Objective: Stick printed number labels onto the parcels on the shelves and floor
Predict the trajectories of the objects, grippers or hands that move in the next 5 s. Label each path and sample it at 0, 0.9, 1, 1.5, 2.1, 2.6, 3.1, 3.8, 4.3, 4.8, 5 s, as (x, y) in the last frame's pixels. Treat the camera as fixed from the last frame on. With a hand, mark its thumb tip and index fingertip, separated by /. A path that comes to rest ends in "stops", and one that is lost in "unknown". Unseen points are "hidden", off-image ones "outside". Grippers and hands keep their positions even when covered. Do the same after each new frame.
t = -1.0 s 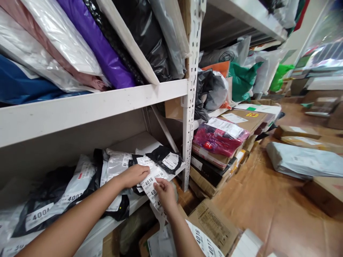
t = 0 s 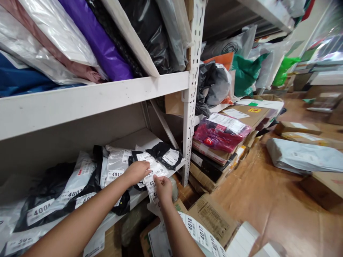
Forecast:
long strip of number labels: (153, 191) (157, 196) (158, 195) (185, 186) (188, 193) (164, 194) (159, 195) (176, 189) (169, 184) (184, 184) (182, 184)
small black mailer bag: (167, 155) (167, 155) (167, 155) (169, 153) (160, 160) stops
number label 4016: (149, 176) (152, 176) (153, 175) (153, 178) (153, 183) (153, 183) (153, 183) (153, 183) (153, 183) hidden hidden
number label 4017: (152, 183) (154, 184) (154, 183) (181, 172) (182, 173) (157, 179) (154, 174) (153, 166) (167, 163) (165, 166) (166, 166)
left hand: (151, 170)/(148, 171) (150, 171)/(149, 169) (151, 171)/(149, 169) (167, 171)/(169, 157) (149, 175)/(150, 180) (150, 168)/(151, 176) (153, 170)/(151, 170) (152, 165)/(151, 167) (166, 156)/(165, 161) (164, 168)/(165, 160) (166, 173)/(170, 160)
right hand: (155, 174)/(156, 181) (157, 179)/(159, 190) (157, 182)/(158, 191) (185, 177)/(184, 183) (186, 178)/(183, 176) (161, 179)/(158, 180) (158, 172)/(159, 180) (176, 171)/(179, 182) (169, 170)/(171, 174) (181, 170)/(178, 171) (181, 171)/(179, 172)

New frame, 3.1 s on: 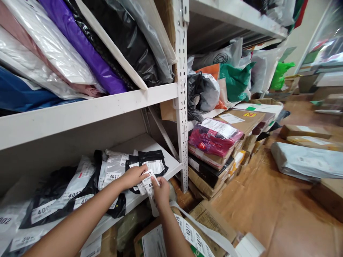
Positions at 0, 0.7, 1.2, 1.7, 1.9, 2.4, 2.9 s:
long strip of number labels: (153, 198) (171, 193) (164, 188) (178, 189) (177, 188) (166, 189) (169, 185)
black mailer with large white waybill: (136, 173) (136, 173) (136, 173) (136, 173) (136, 173) (137, 166) (138, 165)
number label 4017: (150, 178) (149, 170) (163, 168) (162, 170) (162, 171) (162, 171) hidden
left hand: (148, 174)/(147, 174) (148, 169)/(147, 171) (162, 161)/(161, 166) (160, 173)/(162, 165) (161, 178)/(166, 164) (145, 179)/(150, 174) (143, 186)/(158, 175)
right hand: (153, 176)/(154, 184) (171, 175)/(173, 186) (165, 174)/(166, 179) (176, 174)/(173, 176) (175, 176)/(174, 177) (163, 178)/(162, 167) (165, 174)/(161, 166)

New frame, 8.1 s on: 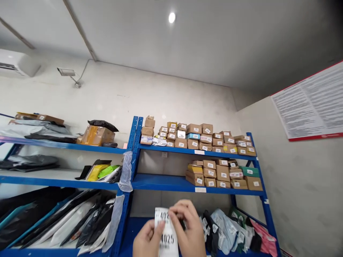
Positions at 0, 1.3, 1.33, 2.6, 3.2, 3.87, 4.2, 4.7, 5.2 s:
long strip of number labels: (167, 239) (153, 167) (152, 167) (148, 160) (150, 159) (151, 159) (149, 160) stops
number label 4024: (163, 216) (148, 140) stops
number label 4025: (167, 241) (152, 156) (151, 155) (149, 132) stops
number label 4026: hidden (151, 162) (151, 161) (148, 145) (148, 142) (152, 122) stops
number label 4017: hidden (154, 174) (154, 174) (148, 160) (149, 158) (151, 160) (149, 160) stops
right hand: (171, 210)/(167, 214) (150, 144)/(150, 143) (151, 145)/(150, 144) (150, 132)/(150, 130) (148, 143)/(149, 143) (153, 123)/(152, 122) (153, 124)/(153, 120) unknown

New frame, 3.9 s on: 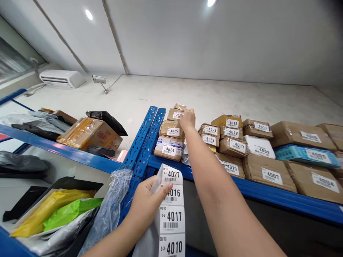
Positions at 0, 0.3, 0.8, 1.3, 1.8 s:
long strip of number labels: (171, 213) (165, 216) (162, 228) (160, 238) outside
number label 4017: (172, 218) (166, 218) (162, 236) (161, 239) outside
number label 4010: (173, 246) (165, 249) outside outside outside
left hand: (172, 183)/(173, 184) (167, 182)/(166, 184) (165, 192)/(165, 194) (164, 192)/(163, 196) (215, 208)/(203, 198)

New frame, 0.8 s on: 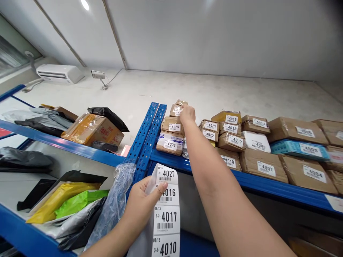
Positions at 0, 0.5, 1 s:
long strip of number labels: (166, 212) (166, 220) outside
number label 4017: (167, 218) (166, 220) (227, 247)
number label 4010: (166, 247) (166, 256) outside
left hand: (168, 182)/(168, 184) (168, 181)/(167, 186) (213, 196)/(203, 188)

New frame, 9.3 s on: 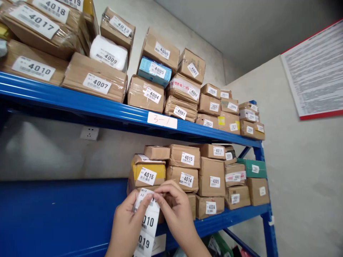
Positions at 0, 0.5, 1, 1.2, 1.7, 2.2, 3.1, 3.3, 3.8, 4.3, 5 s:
long strip of number labels: (146, 223) (149, 232) outside outside hidden hidden hidden hidden hidden hidden hidden
number label 4017: (148, 198) (158, 153) (162, 152) (158, 153) (158, 153) (158, 153) hidden hidden hidden hidden hidden
number label 4010: (147, 222) (147, 209) (113, 256) outside hidden hidden outside outside outside stops
left hand: (153, 193)/(151, 201) (152, 215)/(149, 220) outside outside unknown
right hand: (156, 194)/(153, 195) (163, 150)/(159, 150) (163, 155)/(163, 144) (159, 151)/(159, 144) unknown

